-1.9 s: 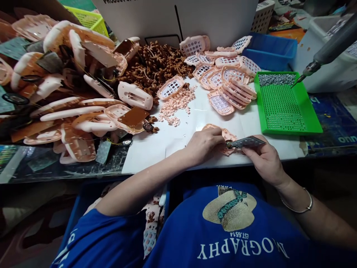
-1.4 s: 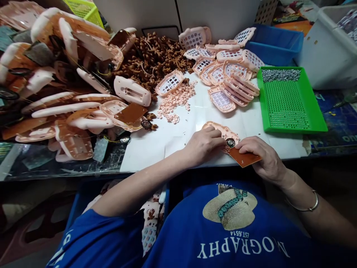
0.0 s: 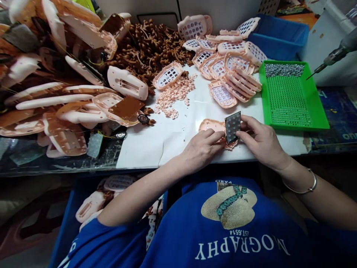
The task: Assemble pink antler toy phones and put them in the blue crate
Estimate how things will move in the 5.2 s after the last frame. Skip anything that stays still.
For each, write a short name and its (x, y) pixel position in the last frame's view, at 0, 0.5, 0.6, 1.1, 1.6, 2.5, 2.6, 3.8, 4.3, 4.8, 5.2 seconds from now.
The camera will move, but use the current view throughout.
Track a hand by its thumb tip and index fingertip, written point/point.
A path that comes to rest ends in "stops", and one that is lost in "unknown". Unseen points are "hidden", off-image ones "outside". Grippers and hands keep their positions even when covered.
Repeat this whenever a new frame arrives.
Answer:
green circuit board with button pad: (233, 127) (228, 126) (228, 126) (228, 126) (228, 127) (219, 136) (218, 138) (216, 143) (225, 140) (224, 139) (245, 137)
pink phone back shell: (218, 129) (215, 127) (214, 127) (214, 127) (214, 127) (221, 146) (219, 148) (215, 151) (225, 152) (228, 145) (248, 143)
gray electric screwdriver: (346, 46) (346, 46) (346, 46) (346, 46) (346, 46) (346, 46) (346, 46) (346, 46) (346, 46) (346, 46) outside
left hand: (220, 146)/(224, 146) (221, 145)/(226, 143) (222, 145)/(226, 143) (221, 145)/(226, 144) (221, 145)/(225, 144) (213, 149)/(213, 120) (215, 152)/(209, 119) (217, 158)/(201, 121) (226, 157)/(226, 143) (220, 148)/(226, 140) (240, 145)/(246, 138)
right hand: (238, 132)/(234, 118) (235, 130)/(228, 117) (235, 129)/(228, 117) (234, 130)/(224, 118) (235, 130)/(225, 117) (225, 131)/(216, 129) (223, 138)/(215, 131) (225, 150)/(218, 139) (222, 149)/(216, 134) unknown

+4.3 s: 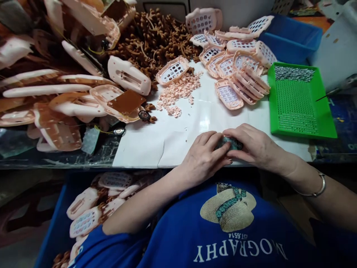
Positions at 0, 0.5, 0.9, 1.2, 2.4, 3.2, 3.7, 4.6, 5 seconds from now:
green circuit board with button pad: (230, 144) (228, 142) (250, 141) (252, 142) (254, 142) stops
pink phone back shell: (229, 156) (232, 148) (253, 147) (255, 147) stops
gray electric screwdriver: (346, 85) (346, 85) outside outside outside outside outside outside outside
left hand: (229, 161)/(231, 146) (223, 151)/(230, 143) (244, 149)/(251, 142) (242, 150)/(252, 144) (245, 150)/(252, 143) (248, 152)/(250, 146) (250, 152)/(248, 148) (252, 151)/(251, 149) (253, 151)/(252, 149)

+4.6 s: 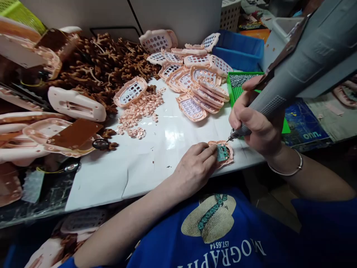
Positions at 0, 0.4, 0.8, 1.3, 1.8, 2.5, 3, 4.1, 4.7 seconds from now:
green circuit board with button pad: (221, 153) (222, 153) (221, 153) (221, 153) (218, 153) (219, 153) (212, 156) stops
pink phone back shell: (224, 157) (224, 158) (224, 157) (224, 158) (221, 158) (221, 158) (212, 160) (213, 158) (212, 161)
gray electric screwdriver: (304, 63) (311, 75) (303, 84) (318, 56) (340, 29) (339, 29) outside (344, 30) (277, 112)
left hand: (220, 162)/(220, 159) (221, 162)/(221, 159) (221, 162)/(220, 158) (218, 162)/(221, 156) (210, 163)/(218, 153) (210, 164)/(219, 153) (201, 157)/(203, 145) (203, 157)/(204, 146) (204, 155)/(206, 147)
right hand: (242, 112)/(249, 89) (244, 118)/(252, 92) (238, 120)/(248, 96) (247, 109)/(255, 85) (281, 64)/(294, 56) (282, 62)/(294, 55) (278, 63)/(294, 50) (283, 64)/(295, 57) (207, 155)/(220, 112)

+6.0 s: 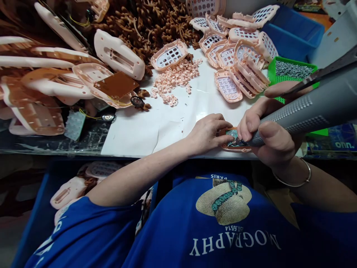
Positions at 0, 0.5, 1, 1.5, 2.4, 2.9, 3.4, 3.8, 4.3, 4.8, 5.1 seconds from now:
green circuit board with button pad: (234, 138) (236, 140) (205, 132) stops
pink phone back shell: (234, 144) (236, 145) (207, 136) stops
pink phone front shell with white keypad: hidden hidden hidden hidden hidden (255, 58) (178, 111) (160, 124) (157, 136) (174, 132) (172, 132)
left hand: (233, 137)/(230, 133) (231, 137)/(229, 135) (201, 125)/(202, 122) (218, 74)/(212, 65) (212, 90)/(211, 86) (206, 91)/(203, 83) (156, 103)/(173, 86) (121, 107)/(156, 99) (117, 117)/(162, 106) (153, 121)/(186, 106) (151, 119)/(184, 106)
right hand: (256, 127)/(266, 94) (251, 124)/(259, 103) outside unknown

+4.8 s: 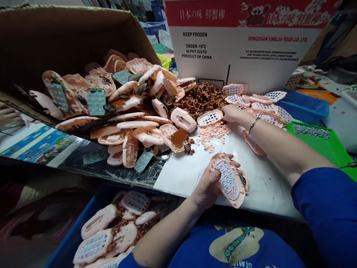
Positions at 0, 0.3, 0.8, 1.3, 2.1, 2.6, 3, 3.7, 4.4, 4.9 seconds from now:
pink phone front shell with white keypad: (228, 179) (225, 178) (222, 178) (222, 173) (226, 170) (229, 170) (229, 171) (231, 178) stops
brown antler piece: hidden (236, 104) (258, 171) (263, 185) (265, 184) (274, 192) (271, 192) (261, 180) (250, 177) (253, 179)
left hand: (219, 172)/(232, 158) (218, 170)/(230, 158) (211, 169)/(223, 156) (212, 164)/(222, 151) (218, 160)/(227, 150) (220, 160)/(230, 151) (221, 160)/(230, 149) (221, 163)/(235, 158) stops
right hand: (218, 117)/(220, 113) (234, 107)/(233, 102) (263, 170)/(266, 165) (278, 190)/(266, 185) (270, 180)/(265, 181) (271, 206)/(268, 189) (277, 200)/(264, 191) (269, 179)/(271, 183) (254, 184)/(257, 171) (255, 186)/(253, 165)

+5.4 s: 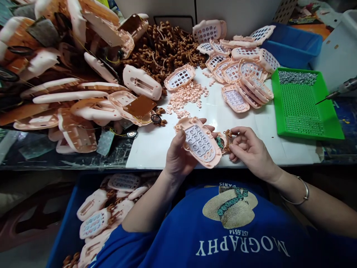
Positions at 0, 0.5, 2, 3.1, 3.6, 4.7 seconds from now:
green circuit board with button pad: (220, 143) (220, 143) hidden hidden (242, 140) hidden
pink phone back shell: (223, 144) (223, 144) hidden hidden (244, 143) (222, 133)
pink phone front shell with white keypad: (199, 142) (199, 141) (202, 142) (193, 138) (210, 148) (214, 145)
brown antler piece: (228, 141) (229, 142) (231, 144) (245, 126) (253, 115) (206, 109)
left hand: (183, 129)/(204, 122) (183, 128)/(204, 121) (178, 137)/(203, 120) (177, 127)/(200, 117) (201, 135)/(217, 127) (209, 137)/(217, 120)
right hand: (229, 146)/(230, 134) (229, 147)/(228, 134) (236, 128)/(232, 127) unknown

